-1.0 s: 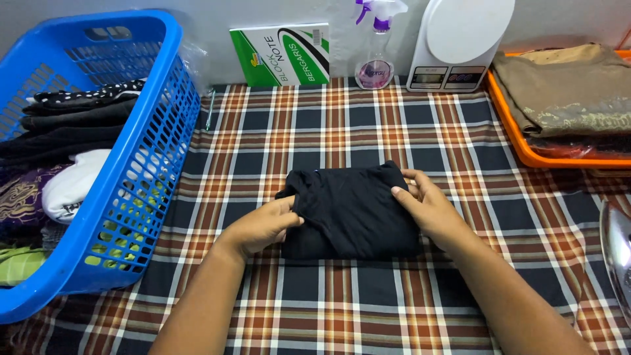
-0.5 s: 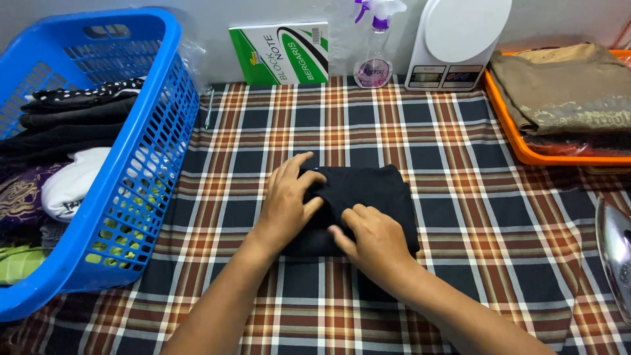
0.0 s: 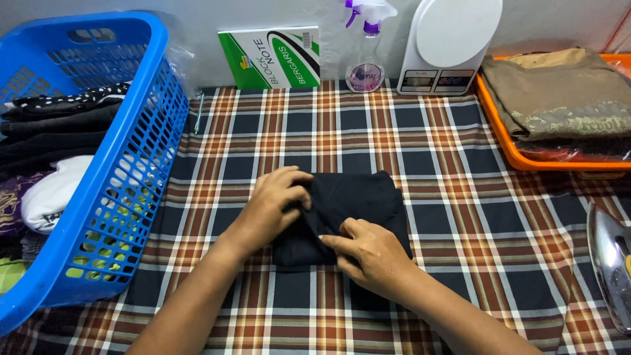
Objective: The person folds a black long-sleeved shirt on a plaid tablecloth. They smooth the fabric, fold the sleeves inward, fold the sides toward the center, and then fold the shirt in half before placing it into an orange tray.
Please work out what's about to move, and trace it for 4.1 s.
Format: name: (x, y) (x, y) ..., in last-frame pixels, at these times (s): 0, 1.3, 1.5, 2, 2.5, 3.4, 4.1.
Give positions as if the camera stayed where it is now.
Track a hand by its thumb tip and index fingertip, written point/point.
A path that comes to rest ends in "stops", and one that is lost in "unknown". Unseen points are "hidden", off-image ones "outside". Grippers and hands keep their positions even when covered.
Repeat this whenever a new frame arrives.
black long-sleeved shirt: (345, 212) (349, 218) (346, 217) (344, 217) (382, 184) (377, 224) (386, 237)
left hand: (299, 214)/(304, 210) (332, 206)/(316, 172) (304, 190)/(275, 177) (311, 198)/(297, 182) (331, 202)/(343, 167) (350, 229)/(343, 207) (354, 245)/(344, 224)
right hand: (339, 253)/(322, 238) (387, 192)/(411, 169) (385, 198)/(411, 203) (385, 201)/(403, 187) (438, 207)/(437, 175) (370, 250)/(357, 240) (419, 223)/(424, 213)

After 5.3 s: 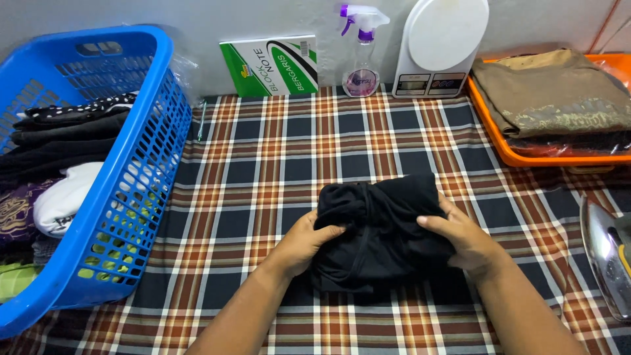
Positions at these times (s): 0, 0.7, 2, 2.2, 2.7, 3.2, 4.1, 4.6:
black long-sleeved shirt: (381, 234) (415, 268) (570, 79) (572, 79) (558, 85) stops
left hand: (352, 227)/(350, 213) (348, 219)/(348, 194) (340, 209)/(329, 177) (341, 209)/(329, 176) (341, 211)/(330, 178) (337, 212)/(324, 182) (312, 235)/(293, 208) (316, 299)/(296, 258)
right hand: (419, 221)/(417, 189) (456, 272)/(434, 274) (592, 92)/(597, 73) (591, 94)/(599, 71) (611, 131)/(619, 135) (566, 143)/(573, 145) (361, 182)/(369, 162) (362, 193)/(366, 171)

